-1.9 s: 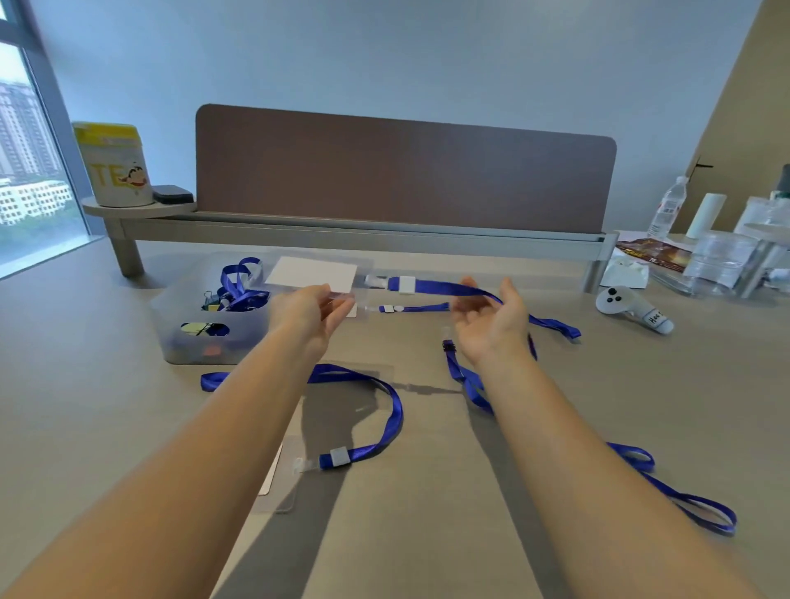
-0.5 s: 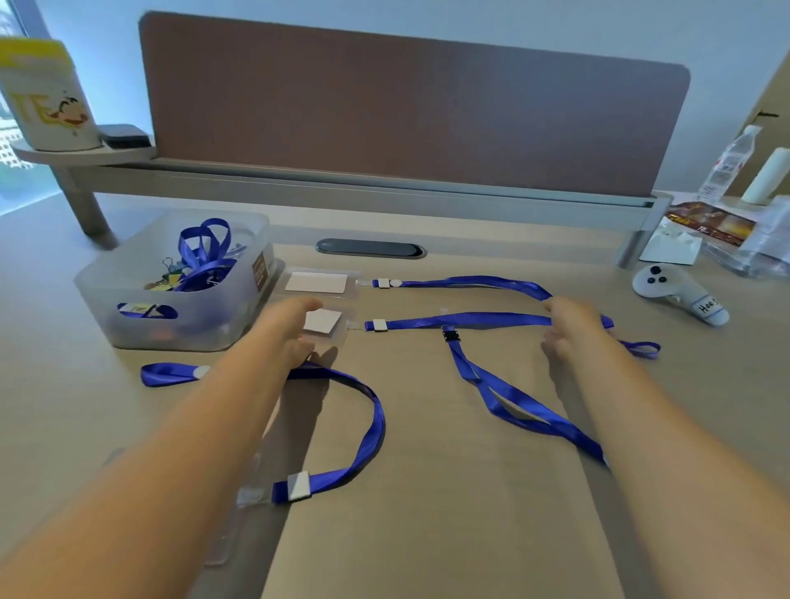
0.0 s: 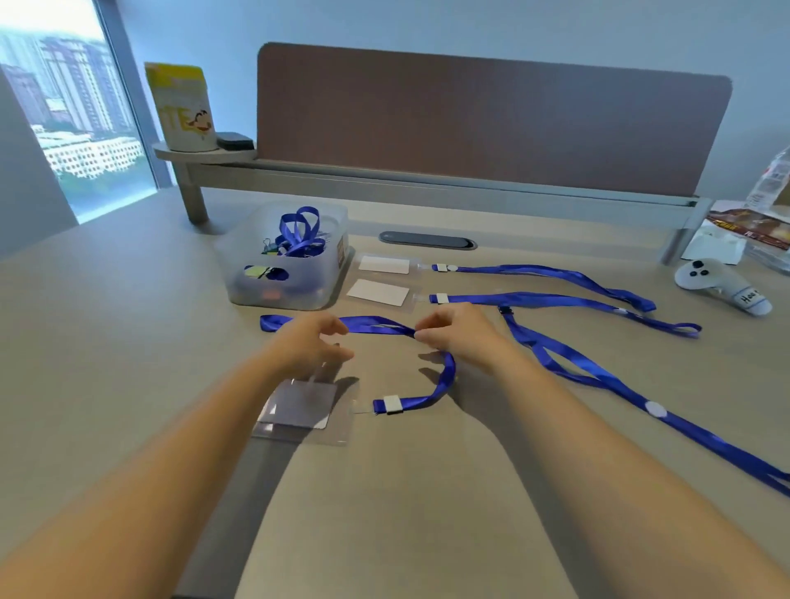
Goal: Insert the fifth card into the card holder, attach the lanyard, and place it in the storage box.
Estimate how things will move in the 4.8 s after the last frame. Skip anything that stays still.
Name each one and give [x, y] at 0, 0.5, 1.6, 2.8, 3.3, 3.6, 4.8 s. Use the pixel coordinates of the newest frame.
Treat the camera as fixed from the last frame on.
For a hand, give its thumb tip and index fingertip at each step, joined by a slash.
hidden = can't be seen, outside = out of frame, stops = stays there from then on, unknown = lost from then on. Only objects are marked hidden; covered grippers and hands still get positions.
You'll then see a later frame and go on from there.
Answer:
clear card holder with white card: [305, 409] [286, 435] [328, 336] [338, 341] [332, 339] [348, 313] [325, 267]
blue lanyard with white clip: [405, 330] [389, 328] [392, 343] [387, 367] [374, 359] [369, 358] [381, 403]
left hand: [355, 352]/[348, 327] [323, 408]/[308, 384] [334, 280]/[332, 277] [339, 306]/[332, 297] [328, 237]/[336, 240] [336, 232]/[350, 234] [327, 276]/[322, 264]
right hand: [415, 333]/[409, 327] [365, 393]/[363, 375] [366, 297]/[357, 312] [357, 266]/[350, 278] [349, 254]/[344, 265] [365, 246]/[365, 262] [397, 268]/[397, 278]

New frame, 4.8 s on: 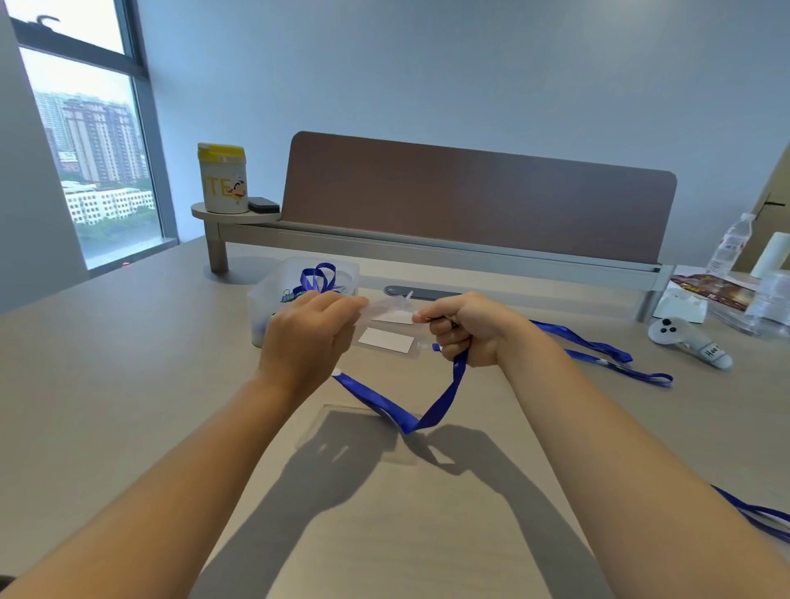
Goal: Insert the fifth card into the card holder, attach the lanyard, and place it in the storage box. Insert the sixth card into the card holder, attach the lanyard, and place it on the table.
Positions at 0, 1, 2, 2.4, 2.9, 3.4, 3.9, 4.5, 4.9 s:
clear card holder with white card: [368, 314] [323, 341] [262, 343] [235, 296] [236, 275] [303, 293] [417, 343] [436, 344] [430, 348]
blue lanyard with white clip: [411, 424] [404, 378] [380, 367] [309, 278] [293, 284] [307, 294] stops
blue lanyard with black-backed clip: [747, 509] [747, 509] [747, 509] [747, 509] [747, 509] [668, 456] [612, 419] [591, 405] [642, 432]
left hand: [361, 322]/[356, 312] [310, 316]/[312, 304] [252, 309]/[255, 300] [220, 264]/[222, 257] [222, 248]/[228, 246] [295, 266]/[296, 272] [410, 320]/[405, 321] [427, 323]/[423, 320] [423, 327]/[418, 321]
right hand: [416, 316]/[418, 325] [410, 339]/[396, 335] [350, 344]/[353, 348] [316, 241]/[322, 240] [294, 289]/[307, 285] [379, 289]/[382, 297] [520, 391]/[518, 398] [534, 374]/[524, 384] [493, 393]/[502, 410]

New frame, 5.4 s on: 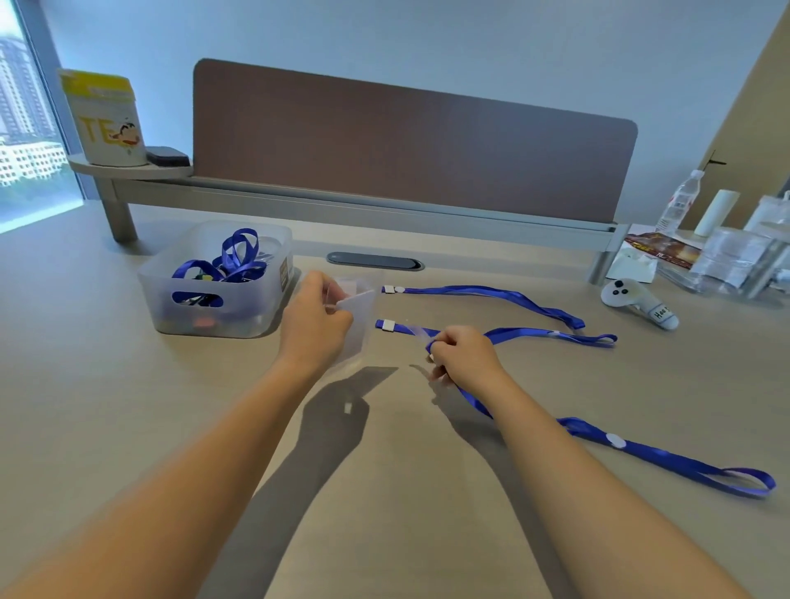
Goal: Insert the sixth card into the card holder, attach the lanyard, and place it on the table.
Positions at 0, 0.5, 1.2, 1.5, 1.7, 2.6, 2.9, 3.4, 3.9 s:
clear card holder with white card: [355, 324] [374, 336] [354, 336] [351, 318] [354, 318] [357, 313] [362, 332] [342, 328] [321, 298]
blue lanyard with black-backed clip: [583, 429] [488, 457] [454, 497] [447, 505] [443, 504] [444, 469] [434, 460] [430, 458] [459, 447]
left hand: [343, 305]/[347, 297] [362, 281]/[368, 272] [346, 275]/[351, 247] [344, 310]/[364, 284] [352, 306]/[370, 276] [358, 279]/[354, 280] [357, 277]/[357, 283] [336, 316]/[339, 377] [298, 307]/[298, 312]
right hand: [433, 345]/[426, 356] [394, 288]/[396, 311] [378, 276]/[365, 294] [372, 274]/[370, 299] [372, 287]/[366, 304] [356, 288]/[350, 298] [357, 286]/[350, 301] [361, 280]/[353, 290] [414, 332]/[416, 298]

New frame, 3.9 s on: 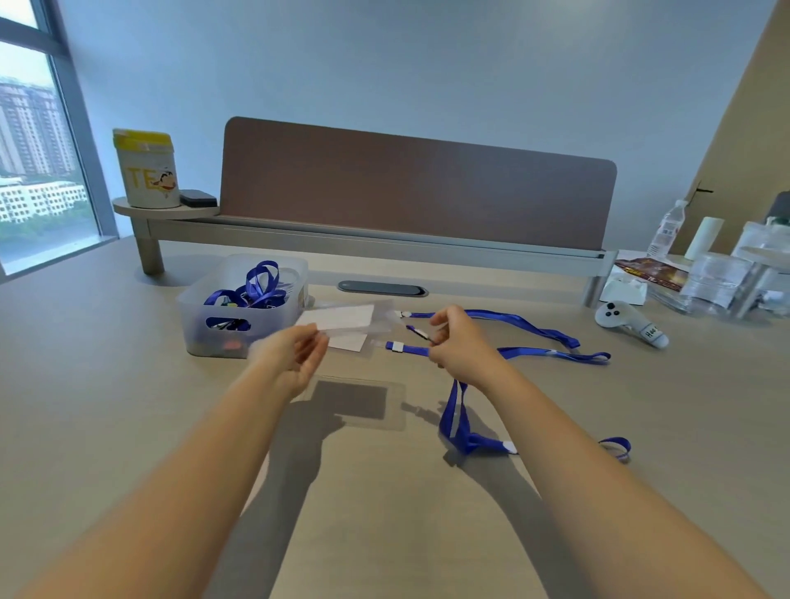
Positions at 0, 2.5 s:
clear card holder with white card: [342, 320] [329, 381]
blue lanyard with black-backed clip: [467, 440] [509, 384]
left hand: [322, 328]/[322, 332] [306, 381]/[258, 371]
right hand: [423, 349]/[424, 320] [546, 377]/[548, 374]

